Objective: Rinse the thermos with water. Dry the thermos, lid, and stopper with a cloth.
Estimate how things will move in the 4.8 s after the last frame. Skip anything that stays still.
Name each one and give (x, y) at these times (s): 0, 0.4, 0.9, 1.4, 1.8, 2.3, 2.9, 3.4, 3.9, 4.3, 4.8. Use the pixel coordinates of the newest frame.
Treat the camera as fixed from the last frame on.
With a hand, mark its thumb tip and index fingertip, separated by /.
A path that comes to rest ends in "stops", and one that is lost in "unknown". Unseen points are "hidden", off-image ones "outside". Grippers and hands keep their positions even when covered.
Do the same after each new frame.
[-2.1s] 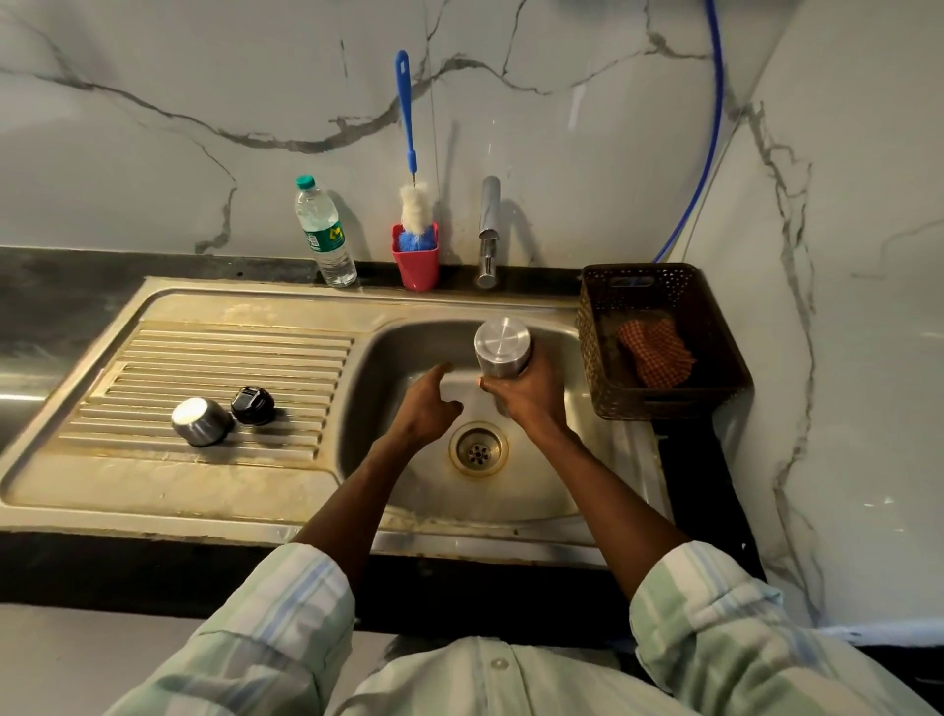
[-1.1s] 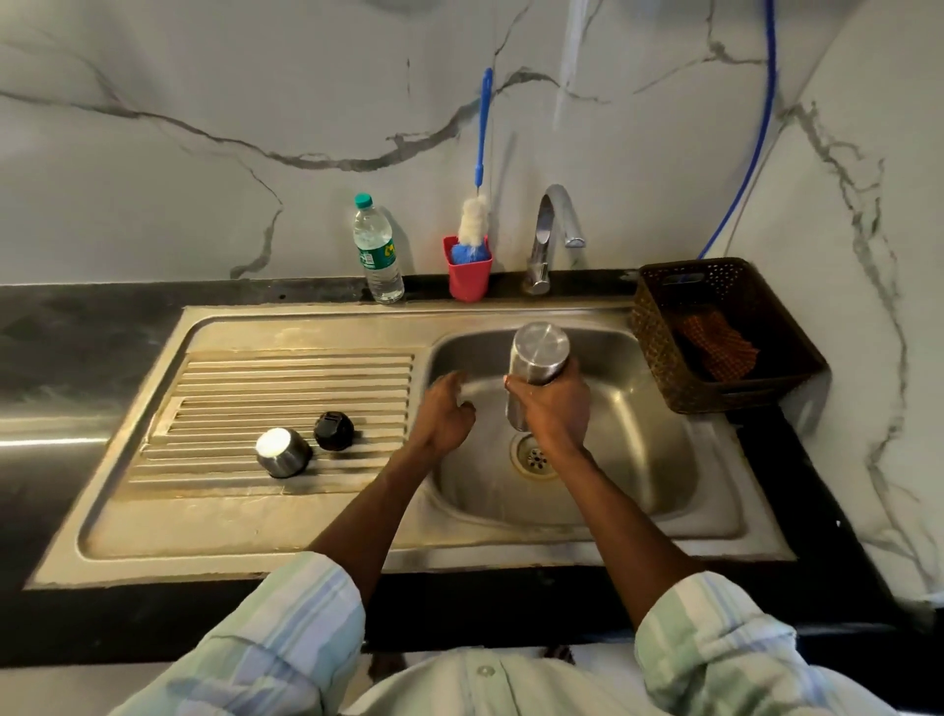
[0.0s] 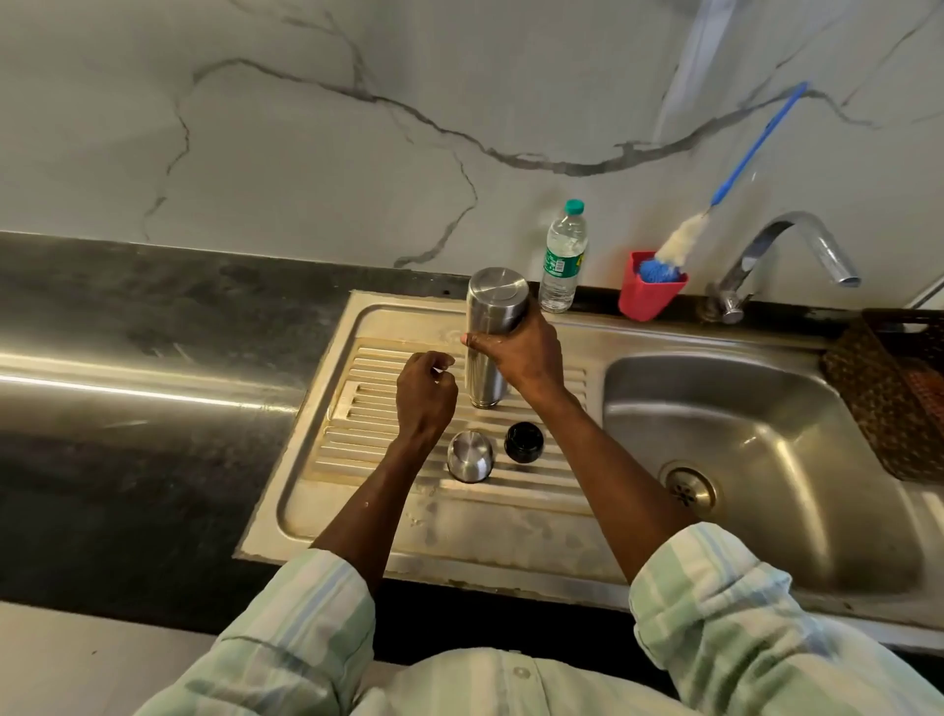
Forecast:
red checkered cloth: (926, 393) (926, 393) (926, 393) (926, 393) (926, 393) (926, 393) (909, 393) (931, 382) (778, 384) (607, 369) (565, 338)
left hand: (440, 379)/(449, 365) (440, 376)/(448, 360) (442, 374)/(448, 361) (451, 369)/(454, 363) (523, 375)/(527, 372) (799, 427)/(795, 401) (923, 404)/(910, 381) (924, 380)/(898, 363) (743, 372)/(745, 359) (509, 361)/(492, 341) (524, 354)/(469, 321)
right hand: (460, 335)/(509, 300) (457, 341)/(508, 299) (454, 351)/(504, 301) (461, 357)/(521, 309) (563, 347)/(583, 336) (874, 391)/(861, 388) (943, 407)/outside outside (852, 371)/(801, 363) (650, 352)/(617, 351) (584, 328)/(566, 319)

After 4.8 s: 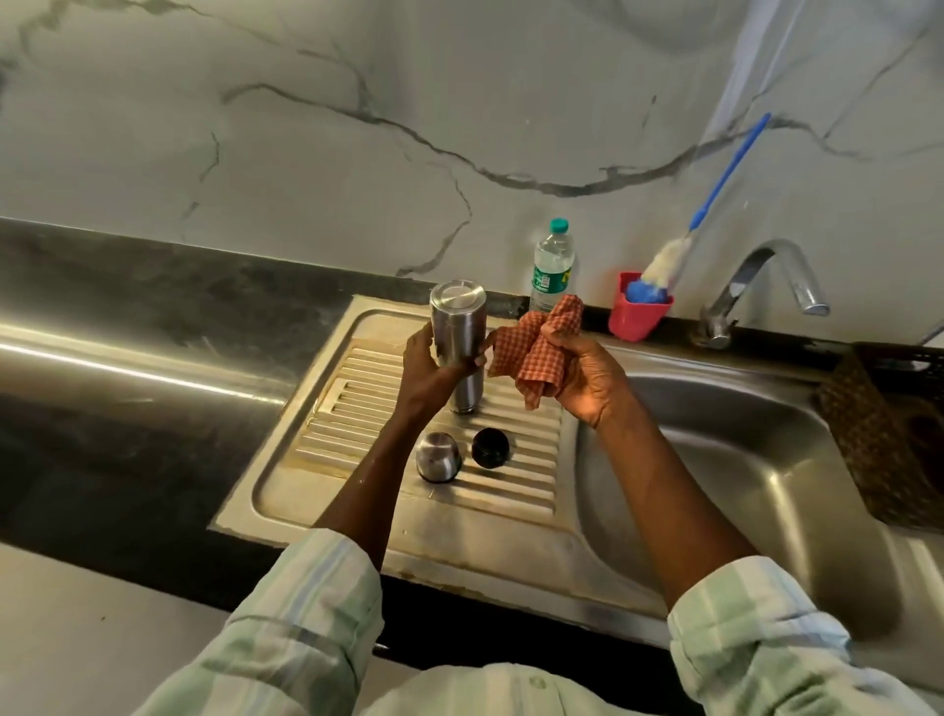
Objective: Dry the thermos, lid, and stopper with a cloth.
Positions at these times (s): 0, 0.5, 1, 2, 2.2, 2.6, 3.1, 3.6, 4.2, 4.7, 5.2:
stainless steel thermos: (462, 348) (518, 334) (686, 430) (671, 449) (672, 450) (665, 438) (673, 432) (684, 426) (695, 430) (708, 431) (728, 442)
red checkered cloth: (537, 350) (645, 368) (791, 421) (755, 431) (738, 423) (675, 428) (689, 404) (705, 385) (726, 341) (743, 358) (758, 382)
left hand: (488, 360)/(445, 327) (550, 337)/(513, 317) (715, 397)/(707, 415) (708, 411)/(694, 440) (696, 410)/(698, 439) (672, 398)/(712, 424) (683, 402)/(720, 415) (689, 403)/(735, 413) (717, 394)/(736, 419) (737, 406)/(746, 424) (753, 414)/(783, 434)
right hand: (542, 338)/(533, 330) (642, 353)/(629, 342) (777, 427)/(807, 407) (760, 416)/(757, 406) (751, 414)/(752, 388) (700, 455)/(695, 415) (708, 434)/(705, 393) (730, 408)/(727, 370) (749, 365)/(754, 332) (775, 383)/(771, 351) (792, 409)/(784, 369)

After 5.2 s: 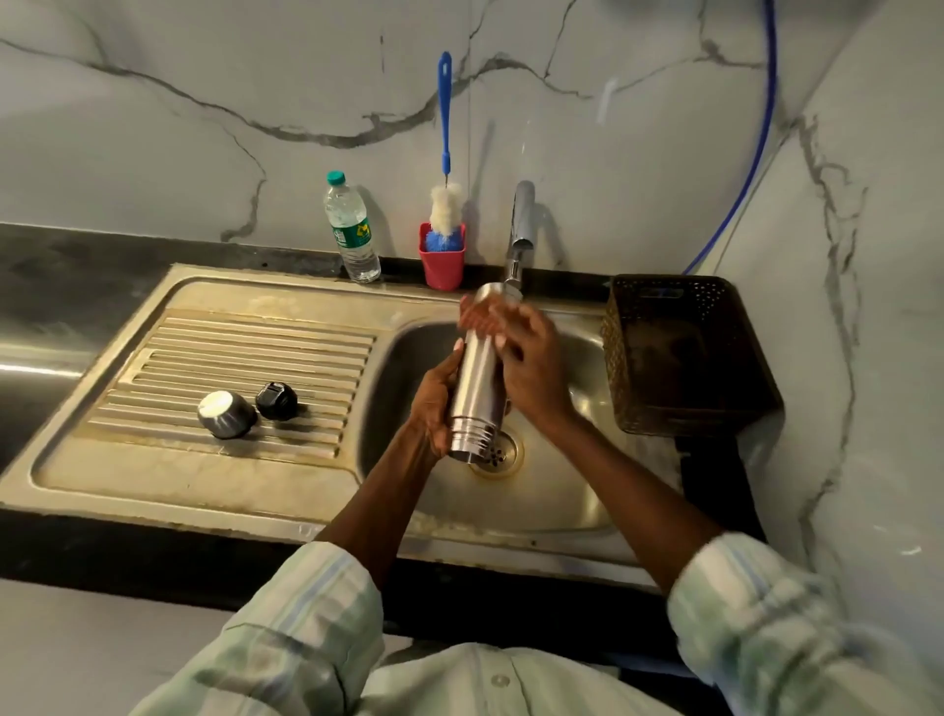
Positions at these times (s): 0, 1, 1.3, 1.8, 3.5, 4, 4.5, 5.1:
stainless steel thermos: (482, 373) (445, 362) (435, 358) (438, 360) (435, 357) (440, 365) (446, 372) (450, 369)
red checkered cloth: (485, 314) (432, 343) (430, 323) (457, 280) (448, 269) (435, 275) (443, 297) (469, 267)
left hand: (473, 344)/(509, 361) (429, 340)/(463, 349) (421, 331)/(467, 343) (434, 327)/(467, 348) (418, 325)/(463, 348) unknown
right hand: (500, 336)/(493, 301) (443, 366)/(436, 332) (444, 344)/(438, 308) (468, 300)/(471, 268) (462, 296)/(462, 258) (451, 291)/(451, 261) (456, 322)/(457, 286) (481, 283)/(482, 260)

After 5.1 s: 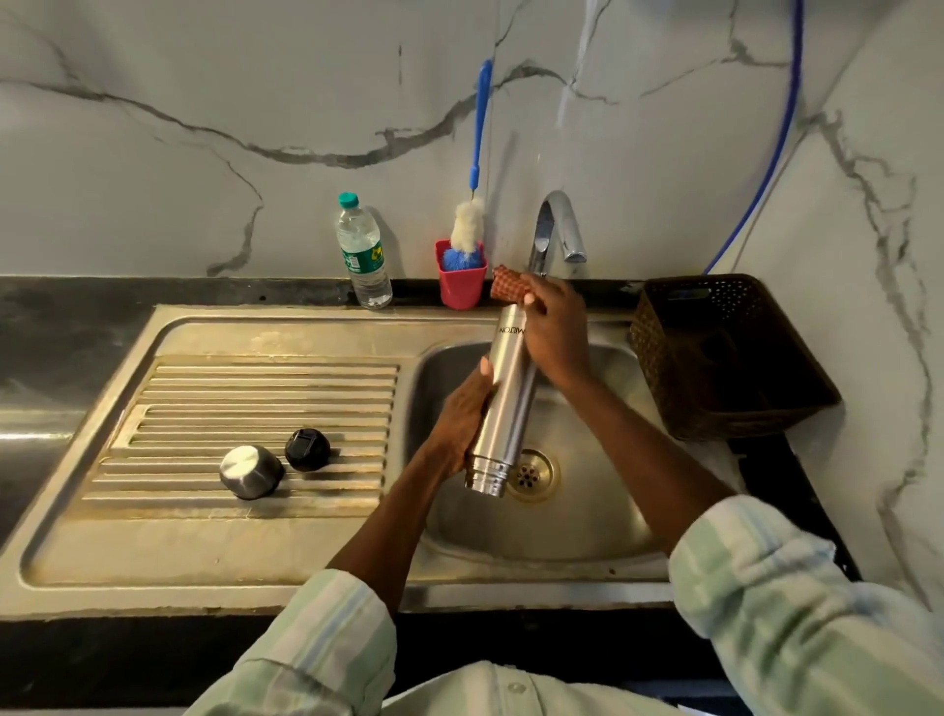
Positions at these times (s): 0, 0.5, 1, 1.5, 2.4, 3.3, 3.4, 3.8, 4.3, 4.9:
stainless steel thermos: (504, 396) (487, 399) (487, 368) (448, 357) (449, 347) (453, 346) (443, 339) (462, 339) (459, 329) (460, 342)
red checkered cloth: (512, 285) (499, 310) (509, 328) (510, 372) (509, 365) (488, 351) (492, 352) (503, 336) (518, 327) (495, 339)
left hand: (502, 369)/(505, 369) (511, 416)/(494, 371) (512, 389)/(496, 356) (455, 351)/(445, 335) (456, 330)/(455, 337) (472, 304)/(478, 334) (473, 313)/(473, 330) (469, 304)/(475, 328) stops
right hand: (528, 301)/(524, 277) (521, 312)/(509, 300) (514, 323)/(497, 315) (514, 382)/(497, 392) (512, 356)/(496, 362) (476, 384)/(498, 327) (476, 380)/(496, 332) (482, 378)/(510, 320) (486, 364)/(518, 321) (485, 386)/(511, 318)

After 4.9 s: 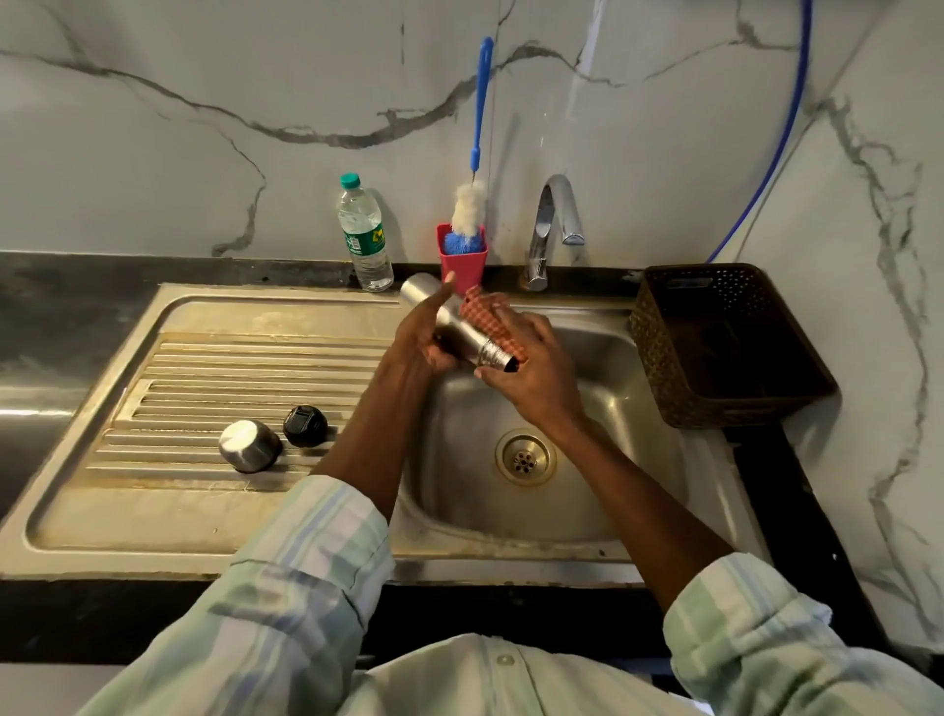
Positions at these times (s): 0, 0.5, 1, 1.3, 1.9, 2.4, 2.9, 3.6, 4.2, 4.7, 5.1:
stainless steel thermos: (457, 323) (456, 314) (448, 320) (465, 333) (495, 375) (492, 372) (496, 368) (481, 371) (477, 374) (466, 354) (505, 373)
red checkered cloth: (491, 320) (506, 314) (518, 335) (505, 325) (505, 280) (514, 277) (502, 283) (473, 348) (480, 311) (480, 338) (519, 259)
left hand: (465, 279)/(469, 307) (457, 275)/(460, 294) (458, 290)/(451, 298) (474, 279)/(467, 298) (481, 317)/(511, 336) (475, 319)/(512, 333) (496, 318)/(512, 334) (498, 313)/(505, 337) (480, 302)/(497, 328) (449, 294)/(478, 317) (489, 277)/(514, 302)
right hand: (480, 367)/(508, 300) (480, 356)/(517, 302) (510, 340)/(512, 336) (505, 334)/(511, 323) (508, 308)/(517, 272) (518, 306)/(527, 275) (512, 306)/(518, 274) (484, 376)/(490, 335) (492, 344)/(502, 302) (484, 369)/(496, 327) (522, 286)/(518, 273)

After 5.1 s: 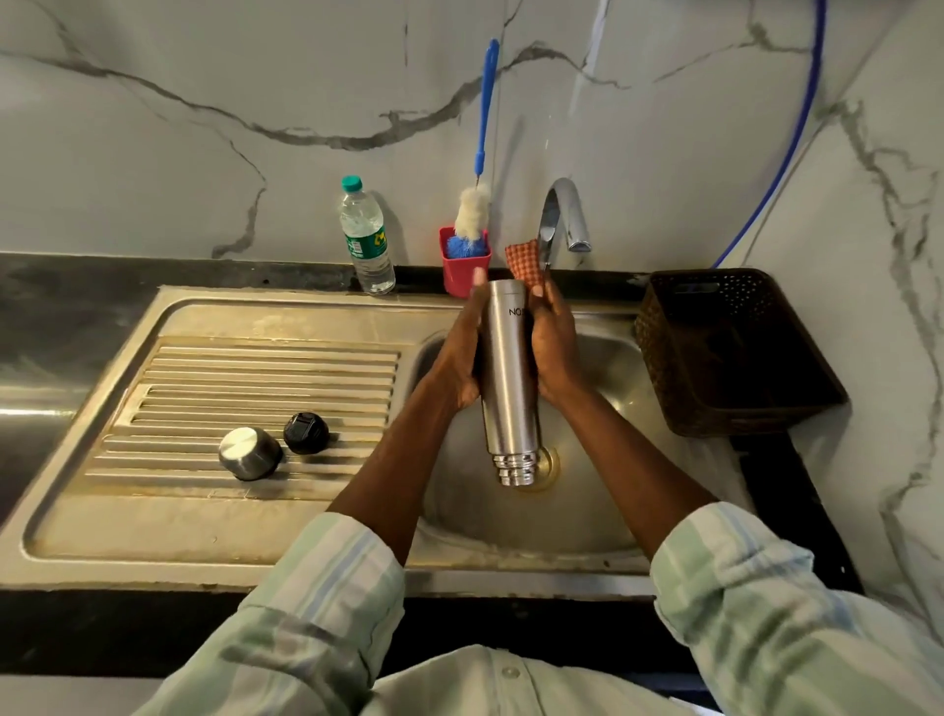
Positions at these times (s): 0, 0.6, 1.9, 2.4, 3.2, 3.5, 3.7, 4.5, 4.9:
stainless steel thermos: (509, 382) (496, 359) (473, 356) (483, 384) (492, 385) (489, 385) (469, 359) (474, 341) (451, 314)
red checkered cloth: (524, 266) (530, 347) (502, 281) (498, 296) (509, 303) (521, 347) (517, 405) (509, 344) (521, 380)
left hand: (494, 285)/(518, 309) (527, 304)/(503, 311) (508, 362)/(490, 300) (518, 385)/(502, 334) (509, 388)/(483, 331) (493, 354)/(483, 323) (468, 304)/(458, 292) (468, 272)/(430, 267) (429, 275)/(368, 282)
right hand: (527, 293)/(522, 279) (523, 311)/(494, 330) (518, 297)/(518, 275) (516, 312)/(511, 289) (521, 293)/(506, 295) (517, 325)/(497, 333) (504, 369)/(483, 384) (491, 305)/(474, 324) (523, 351)/(505, 344)

